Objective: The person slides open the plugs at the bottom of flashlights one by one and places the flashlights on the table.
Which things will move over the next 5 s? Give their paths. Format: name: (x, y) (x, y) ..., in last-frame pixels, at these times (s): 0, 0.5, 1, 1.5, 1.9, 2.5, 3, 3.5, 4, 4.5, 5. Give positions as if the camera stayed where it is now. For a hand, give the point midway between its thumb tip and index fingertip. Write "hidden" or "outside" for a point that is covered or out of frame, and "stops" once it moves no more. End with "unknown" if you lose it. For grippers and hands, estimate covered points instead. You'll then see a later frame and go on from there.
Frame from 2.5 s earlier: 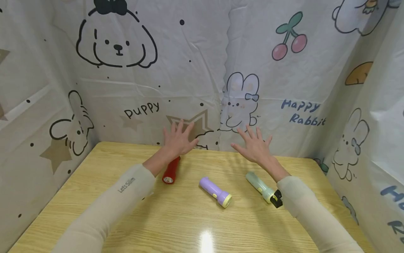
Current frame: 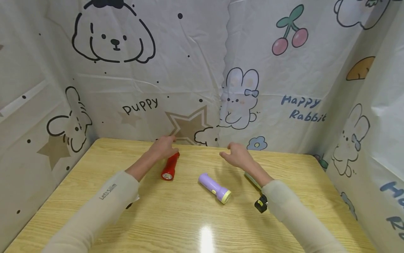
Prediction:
left hand: (173, 144) (172, 144) (173, 143) (173, 143) (172, 144) (172, 145) (171, 145) (169, 146) (168, 147) stops
right hand: (219, 150) (214, 150) (207, 151) (202, 155) (199, 153) (194, 153) (189, 153) (185, 155) (180, 157) (179, 156) (176, 159)

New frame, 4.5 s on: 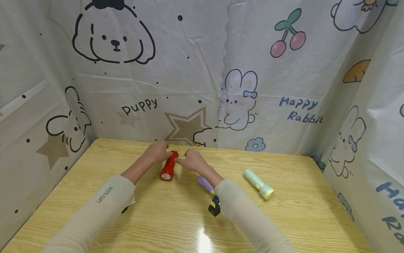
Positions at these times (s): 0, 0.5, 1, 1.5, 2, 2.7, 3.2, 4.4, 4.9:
right hand: (178, 156) (175, 159) (171, 162) (169, 162) stops

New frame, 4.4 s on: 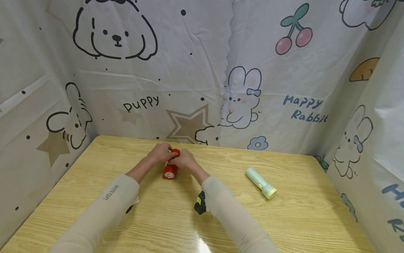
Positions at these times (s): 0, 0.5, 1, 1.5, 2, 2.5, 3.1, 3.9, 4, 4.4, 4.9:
red flashlight: (172, 164) (173, 164) (174, 164) (173, 162) (176, 159) (178, 157) (179, 156) (185, 154) (185, 154) (186, 153) (189, 154)
left hand: (171, 151) (171, 152) (172, 155) (172, 152) (172, 148) (175, 146) (175, 145) (179, 142) (179, 142) (180, 141) (182, 143)
right hand: (169, 161) (169, 161) (169, 162) (170, 160) (172, 158) (173, 155) (175, 154) (180, 149) (181, 149) (182, 149) (184, 150)

